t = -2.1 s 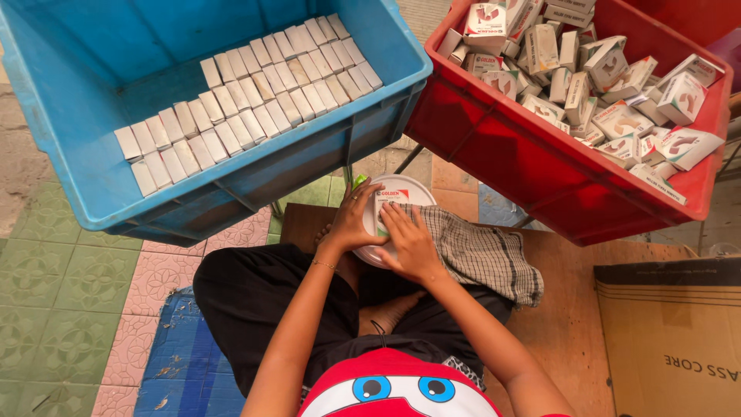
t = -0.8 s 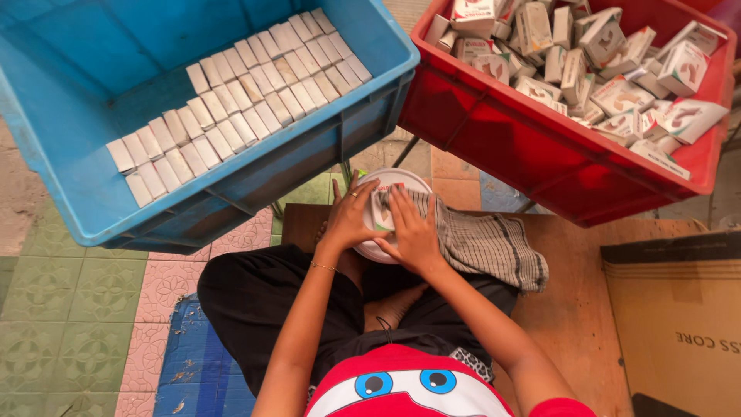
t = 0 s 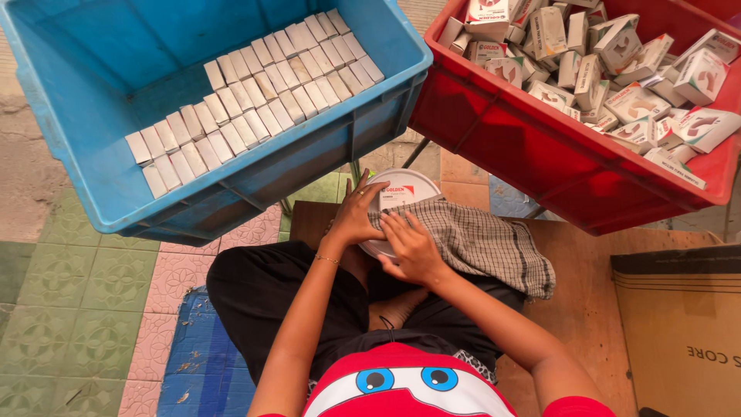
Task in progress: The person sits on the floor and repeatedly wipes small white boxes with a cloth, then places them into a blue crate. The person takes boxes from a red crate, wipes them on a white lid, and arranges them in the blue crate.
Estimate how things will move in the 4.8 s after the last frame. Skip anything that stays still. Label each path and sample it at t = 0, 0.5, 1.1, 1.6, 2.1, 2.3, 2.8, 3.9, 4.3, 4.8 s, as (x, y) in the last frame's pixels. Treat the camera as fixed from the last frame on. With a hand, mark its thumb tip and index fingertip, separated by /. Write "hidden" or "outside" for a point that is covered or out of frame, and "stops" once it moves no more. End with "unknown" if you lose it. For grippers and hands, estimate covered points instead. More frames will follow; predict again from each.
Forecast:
small white printed box: (396, 204) (390, 214) (384, 215) (394, 205) (394, 214) (395, 209) (397, 209) (395, 203) (389, 212) (397, 203)
right hand: (376, 259)/(380, 223) (395, 228)/(387, 204) (393, 221)/(390, 198) (397, 257)/(391, 222) (402, 234)/(404, 197) (397, 274)/(393, 233) (404, 268)/(395, 238) (371, 252)/(378, 216) (376, 230)/(386, 199) (375, 260)/(378, 223)

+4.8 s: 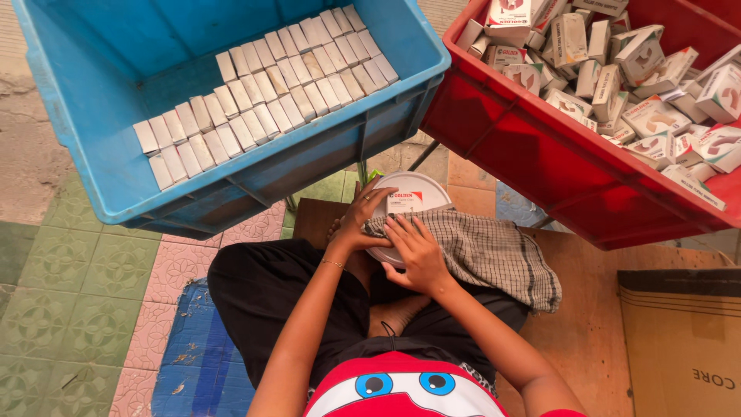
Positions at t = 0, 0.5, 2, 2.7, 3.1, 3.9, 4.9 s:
small white printed box: (404, 208) (392, 219) (394, 219) (398, 219) (409, 216) stops
checkered cloth: (489, 253) (495, 253) (494, 256) (500, 260) (504, 260) (511, 264) (504, 268)
left hand: (395, 253)/(398, 192) (395, 245)/(394, 190) (395, 245)/(394, 190) (395, 245)/(395, 190) (408, 252)/(412, 182) (401, 244)/(400, 188) (412, 242)/(417, 185)
right hand: (379, 265)/(384, 228) (395, 218)/(400, 193) (392, 229)/(402, 200) (394, 228)/(402, 198) (430, 244)/(425, 235) (406, 245)/(404, 212) (425, 233)/(407, 209)

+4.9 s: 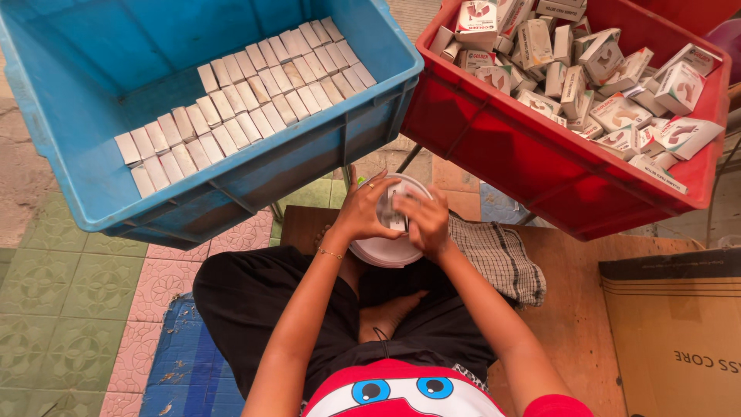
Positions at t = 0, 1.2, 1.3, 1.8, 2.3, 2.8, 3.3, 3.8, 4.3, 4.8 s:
checkered cloth: (489, 255) (486, 247) (481, 245) (484, 247) (473, 241) (489, 250) (482, 244) (498, 253) (495, 257) (484, 249)
left hand: (399, 237)/(401, 181) (386, 239)/(385, 182) (379, 243)/(375, 184) (383, 238)/(378, 187) stops
right hand: (411, 226)/(393, 204) (399, 242)/(379, 219) (395, 252)/(374, 226) (381, 225)/(383, 194) (360, 246)/(366, 212) (389, 215)/(395, 189) (375, 259)/(375, 225) (400, 225)/(402, 200) (390, 211)/(395, 188) (371, 246)/(370, 219)

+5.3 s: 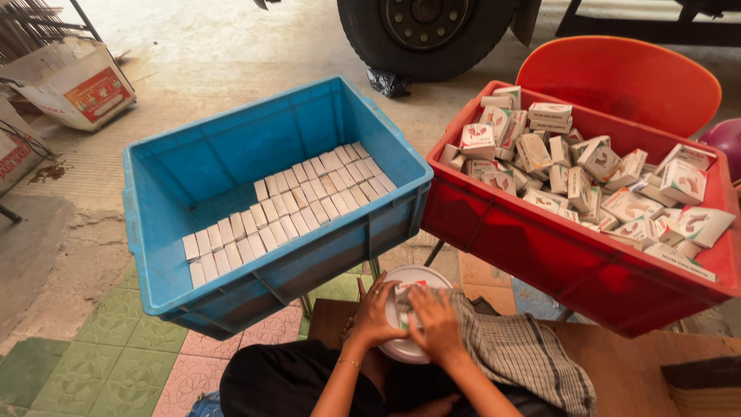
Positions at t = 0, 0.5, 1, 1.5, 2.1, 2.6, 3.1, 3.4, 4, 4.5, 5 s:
small white printed box: (408, 305) (412, 299) (411, 303) (410, 305) (409, 311) (413, 308) (414, 304) (415, 304) (420, 302) (419, 315) (411, 309)
checkered cloth: (521, 353) (513, 346) (518, 355) (517, 350) (502, 343) (506, 341) (501, 342) (514, 350) (513, 348) (502, 343) (499, 343)
left hand: (407, 333)/(400, 283) (409, 330)/(400, 283) (408, 336)/(399, 282) (409, 334)/(396, 283) (412, 341)/(401, 286) (411, 341)/(401, 286) (407, 333)/(400, 285) (415, 345)/(400, 277) (428, 329)/(419, 276) (425, 349)/(420, 288) (423, 347)/(412, 287)
right hand: (410, 317)/(408, 293) (400, 346)/(399, 316) (413, 335)/(416, 307) (404, 277)/(407, 283) (398, 337)/(402, 304) (402, 334)/(409, 302) (401, 354)/(404, 322) (442, 325)/(439, 313) (439, 324)/(430, 312) (433, 329)/(415, 313) (420, 358)/(403, 326)

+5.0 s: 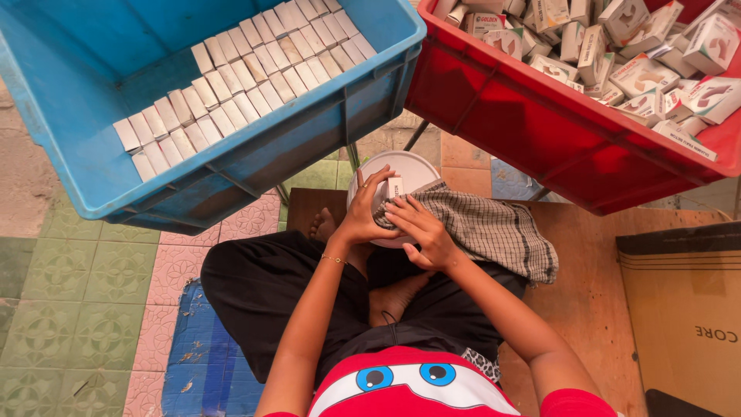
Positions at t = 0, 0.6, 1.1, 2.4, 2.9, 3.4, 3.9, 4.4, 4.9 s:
small white printed box: (394, 198) (392, 186) (392, 188) (392, 188) (378, 202) (386, 185) (391, 188) (389, 192) (388, 195)
left hand: (406, 235)/(395, 175) (398, 220)/(392, 163) (402, 222)/(396, 167) (401, 225)/(393, 165) (380, 236)/(365, 175) (378, 223)/(365, 170) (389, 219)/(377, 167) stops
right hand: (403, 247)/(385, 216) (397, 215)/(386, 198) (393, 208)/(381, 198) (405, 223)/(384, 207) (394, 234)/(386, 206) (360, 247)/(367, 207) (391, 204)/(399, 177) (373, 178)/(381, 166) (372, 217)/(380, 179)

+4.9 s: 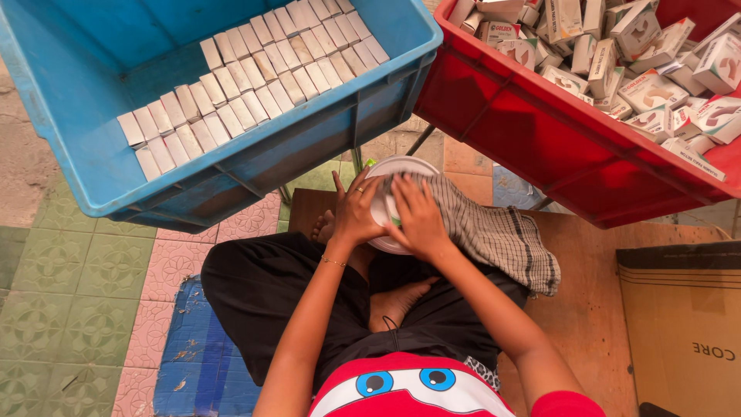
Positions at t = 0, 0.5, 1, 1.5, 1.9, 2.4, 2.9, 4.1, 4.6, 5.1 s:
small white printed box: (398, 200) (403, 192) (403, 195) (400, 192) (401, 197) (398, 200) (397, 205) (275, 97) (149, 27) (185, 48)
checkered cloth: (493, 236) (487, 233) (497, 243) (491, 239) (496, 236) (503, 241) (508, 247) (366, 158) stops
left hand: (399, 228)/(386, 178) (397, 222)/(387, 177) (410, 228)/(379, 182) (403, 225)/(388, 174) (397, 239)/(391, 175) (391, 229)/(387, 176) (381, 240)/(377, 177) (300, 136)/(220, 85) outside/(152, 23) outside/(180, 29)
right hand: (382, 223)/(391, 185) (371, 254)/(383, 212) (415, 233)/(439, 208) (377, 245)/(388, 203) (376, 229)/(387, 191) (378, 219)/(389, 182) (425, 184)/(425, 159) (305, 139)/(319, 82) outside/(160, 0) (169, 25)/(190, 49)

